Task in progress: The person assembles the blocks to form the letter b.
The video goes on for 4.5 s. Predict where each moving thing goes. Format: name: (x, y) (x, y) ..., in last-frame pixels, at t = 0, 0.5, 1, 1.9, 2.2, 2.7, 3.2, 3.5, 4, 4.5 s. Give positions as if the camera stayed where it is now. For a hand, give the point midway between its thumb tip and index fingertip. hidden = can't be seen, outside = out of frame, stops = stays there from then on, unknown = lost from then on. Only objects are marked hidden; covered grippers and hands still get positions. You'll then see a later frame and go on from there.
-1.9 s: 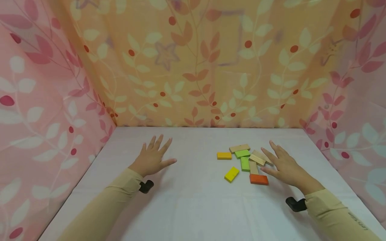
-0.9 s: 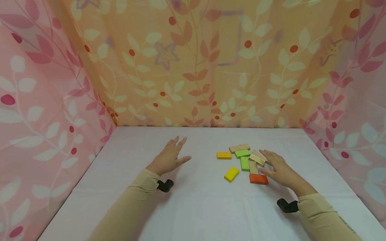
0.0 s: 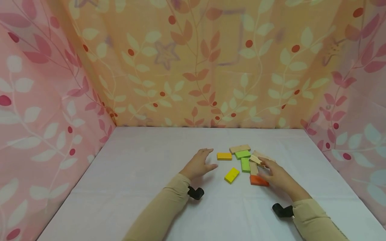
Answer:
yellow block: (232, 175) (232, 175) (232, 175) (234, 175) (235, 176) (237, 175) (233, 173) (229, 166) (218, 162) (204, 173)
left hand: (215, 158) (226, 168) (230, 172) (234, 177) (235, 178) (235, 176) (231, 174) (228, 167) (218, 158) (203, 171)
right hand: (258, 167) (259, 174) (259, 175) (259, 181) stops

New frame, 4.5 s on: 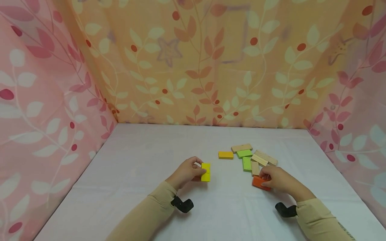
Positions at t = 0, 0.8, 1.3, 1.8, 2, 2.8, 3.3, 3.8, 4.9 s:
yellow block: (206, 172) (200, 193) (200, 198) stops
red-orange block: (261, 183) (261, 183) (261, 183) (261, 183) (261, 183) (253, 179) (236, 169) (222, 170) (204, 175)
left hand: (205, 169) (199, 190) (198, 195) (199, 195) (199, 195) (198, 194) (199, 194) (197, 194) (194, 190)

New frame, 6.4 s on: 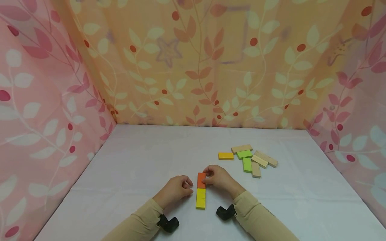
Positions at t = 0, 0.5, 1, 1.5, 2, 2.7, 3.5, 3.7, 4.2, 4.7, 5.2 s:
left hand: (192, 192) (192, 189) (194, 178) (199, 164) (212, 154) (231, 145) (234, 144) (236, 147) stops
right hand: (202, 180) (203, 177) (210, 168) (225, 159) (244, 150) (267, 152) (268, 154) (268, 153) (270, 154) stops

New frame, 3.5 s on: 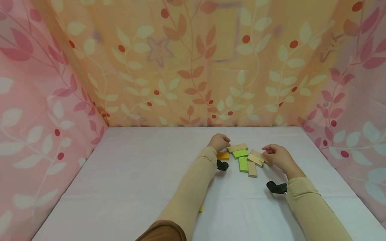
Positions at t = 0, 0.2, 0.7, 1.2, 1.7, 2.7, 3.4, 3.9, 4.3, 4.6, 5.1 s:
plain wooden block: (238, 147) (238, 147) (239, 148) (239, 148) (238, 147) (226, 135) (209, 135) (200, 141) (197, 147) (198, 148) (196, 150)
left hand: (230, 144) (231, 146) (234, 149) (235, 150) (234, 148) (223, 137) (206, 137) (196, 143) (194, 149) (194, 150) (192, 152)
right hand: (263, 153) (263, 152) (266, 152) (267, 153) (267, 153) (265, 153) (260, 158) stops

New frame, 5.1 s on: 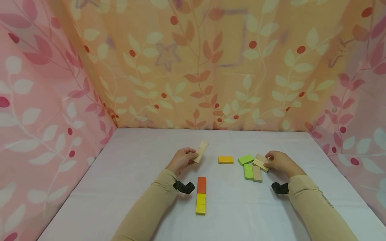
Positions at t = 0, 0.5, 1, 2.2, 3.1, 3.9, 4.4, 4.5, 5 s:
plain wooden block: (201, 152) (202, 153) (202, 153) (199, 156) (202, 163) (202, 166) stops
left hand: (197, 154) (198, 155) (198, 156) (197, 158) (200, 167) (200, 169) stops

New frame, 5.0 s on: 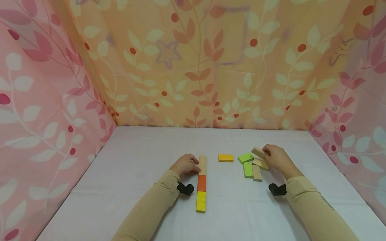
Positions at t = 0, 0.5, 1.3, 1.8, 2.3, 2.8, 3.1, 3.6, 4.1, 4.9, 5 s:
plain wooden block: (261, 154) (250, 150) (227, 143) (215, 143) (208, 143) (206, 144) (205, 145) (204, 145) (203, 148) stops
left hand: (199, 169) (199, 169) (195, 164) (194, 163) (192, 163) (189, 165) stops
right hand: (263, 155) (252, 149) (229, 144) (217, 143) (211, 139) (208, 140) (207, 140) (205, 141) (203, 144) stops

